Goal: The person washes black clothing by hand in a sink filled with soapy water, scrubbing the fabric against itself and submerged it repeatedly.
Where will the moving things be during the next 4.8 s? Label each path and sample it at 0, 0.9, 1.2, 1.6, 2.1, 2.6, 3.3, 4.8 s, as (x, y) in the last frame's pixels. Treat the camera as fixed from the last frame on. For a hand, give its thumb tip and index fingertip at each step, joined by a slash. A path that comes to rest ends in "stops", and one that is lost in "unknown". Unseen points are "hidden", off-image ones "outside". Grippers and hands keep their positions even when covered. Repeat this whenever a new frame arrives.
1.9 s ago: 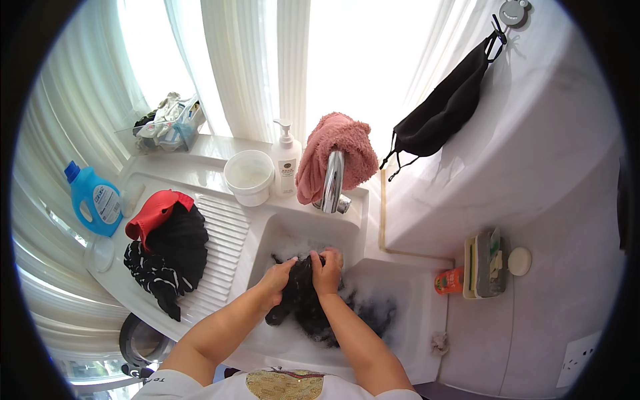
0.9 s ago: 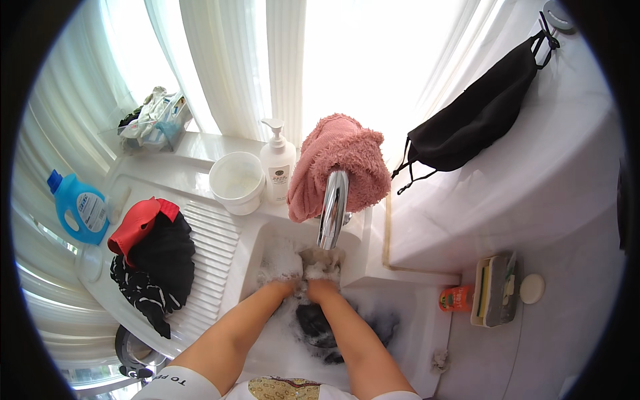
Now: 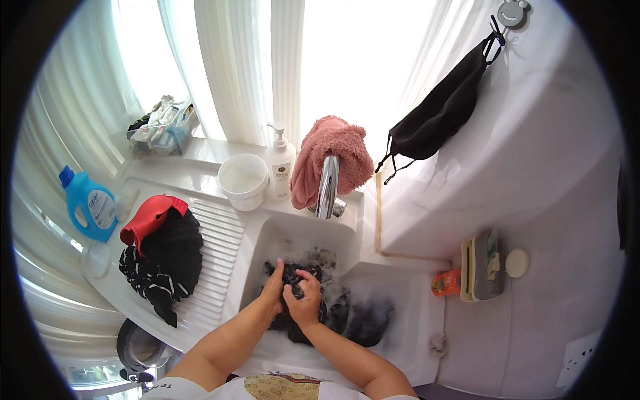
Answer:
left hand: (283, 260)/(301, 272) (294, 263)/(305, 272) (297, 262)/(301, 272) (292, 276)/(294, 261) (278, 253)/(289, 252) (291, 269)/(302, 275) (305, 290)/(299, 269) (268, 309)/(278, 297)
right hand: (301, 272)/(310, 271) (299, 276)/(305, 275) (317, 252)/(325, 255) (311, 283)/(313, 268) (292, 282)/(311, 277) (290, 283)/(297, 284) (313, 289)/(321, 279) (323, 289)/(320, 284)

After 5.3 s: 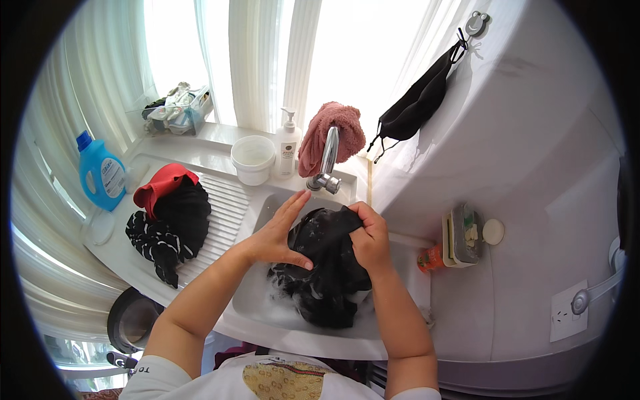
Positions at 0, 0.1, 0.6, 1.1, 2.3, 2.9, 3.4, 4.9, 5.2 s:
wet black garment: (327, 265) (327, 273) (301, 275) (306, 273) (299, 279) (301, 279) (305, 290) (313, 275) (307, 268)
left hand: (312, 260)/(310, 200) (322, 264)/(326, 225) (288, 248)/(268, 238) (299, 251)/(285, 229) (290, 237)/(300, 246) (288, 241)/(295, 249) (291, 243)/(285, 236) (293, 241)/(300, 245) (289, 221)/(288, 226)
right hand: (348, 225)/(342, 219) (341, 225)/(338, 221) (319, 280)/(326, 270) (300, 245)/(311, 245) (289, 253)/(293, 255) (293, 247)/(296, 247) (306, 260)/(311, 261) (278, 251)/(283, 256) (326, 220)/(327, 228)

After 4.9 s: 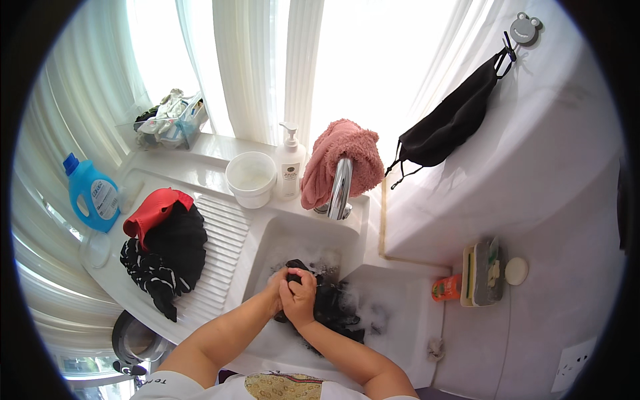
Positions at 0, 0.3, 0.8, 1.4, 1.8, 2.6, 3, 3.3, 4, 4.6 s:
wet black garment: (320, 305) (314, 294) (316, 318) (322, 302) (320, 308) (309, 310) (315, 317) (319, 309) (321, 316) (312, 298)
left hand: (299, 267)/(306, 272) (294, 245)/(294, 249) (294, 277)/(295, 269) (296, 255)/(308, 263) (299, 268)/(307, 274) (285, 332)/(284, 318) (283, 293)/(283, 290) (246, 299)/(246, 294) (298, 299)/(298, 288) (295, 263)/(303, 246)
right hand: (282, 282)/(288, 285) (336, 242)/(336, 249) (310, 277)/(318, 275) (292, 284)/(302, 286) (314, 266)/(315, 273) (306, 338)/(320, 322) (341, 309)/(340, 299) (388, 290)/(385, 289) (335, 330)/(342, 303) (307, 273)/(318, 253)

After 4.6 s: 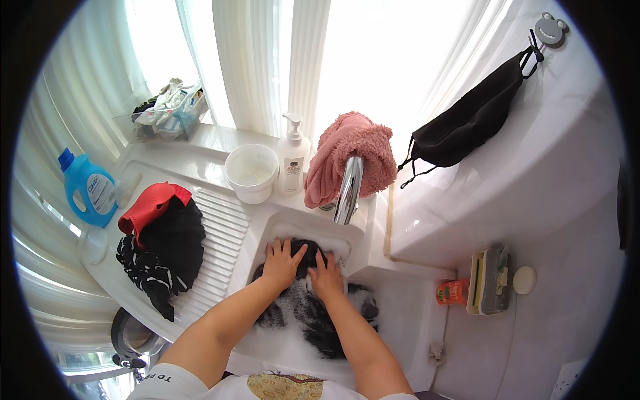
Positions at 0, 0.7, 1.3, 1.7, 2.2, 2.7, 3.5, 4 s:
wet black garment: (312, 298) (307, 293) (312, 309) (313, 312) (309, 297) (313, 321) (308, 316) (310, 309)
left hand: (295, 261)/(304, 244) (283, 242)/(294, 241) (298, 263)/(308, 272) (293, 266)/(302, 273) (297, 252)/(294, 254) (296, 283)/(295, 280) (299, 273)/(306, 280) (292, 292)/(293, 282)
right hand: (307, 271)/(319, 252) (303, 273)/(318, 270) (298, 279)/(305, 280) (289, 277)/(296, 272) (318, 255)/(330, 244) (314, 283)/(317, 266) (305, 275)/(312, 275) (325, 301)/(331, 293)

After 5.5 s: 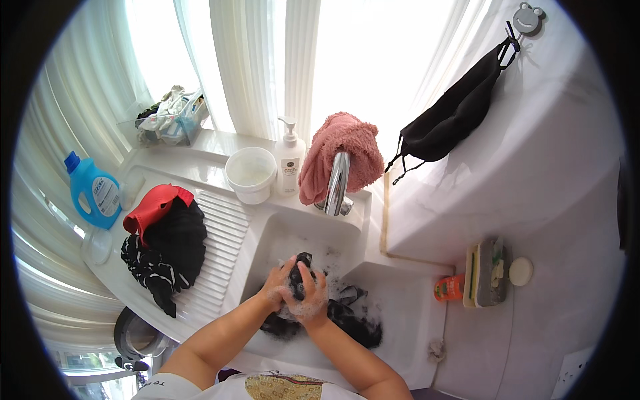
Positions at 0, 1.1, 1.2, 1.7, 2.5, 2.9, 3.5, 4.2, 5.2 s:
wet black garment: (315, 305) (304, 297) (301, 297) (311, 313) (303, 312) (300, 289) (310, 309) (310, 296) (314, 299)
left hand: (300, 274)/(303, 262) (287, 250)/(288, 248) (278, 240)/(292, 241) (290, 266)/(302, 275) (290, 282)/(295, 270) (276, 238)/(304, 244) (310, 269)/(301, 264) (300, 273)/(296, 248) (286, 269)/(287, 255)
right hand: (282, 287)/(301, 268) (308, 273)/(313, 261) (293, 280)/(294, 265) (293, 278)/(303, 274) (313, 277)/(315, 268) (301, 274)/(307, 250) (305, 280)/(310, 280) (300, 297)/(306, 267) (347, 285)/(349, 282)

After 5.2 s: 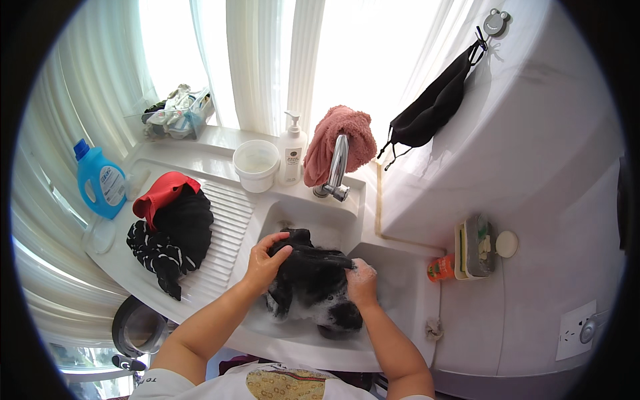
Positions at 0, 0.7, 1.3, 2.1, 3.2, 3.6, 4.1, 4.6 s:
wet black garment: (315, 278) (323, 265) (311, 286) (304, 266) (308, 293) (305, 275) (314, 286) (313, 288)
left hand: (289, 248)/(290, 236) (297, 255)/(296, 245) (298, 266)/(294, 250) (277, 243)/(279, 239) (298, 271)/(292, 260) (287, 229)/(296, 231) (295, 242)/(300, 254) (293, 245)/(301, 252)
right hand: (345, 265)/(347, 263) (364, 219)/(361, 218) (308, 269)/(311, 257) (334, 240)/(332, 244) (310, 268)/(315, 262) (309, 250)/(310, 250) (296, 254)/(302, 257) (290, 254)/(296, 256)

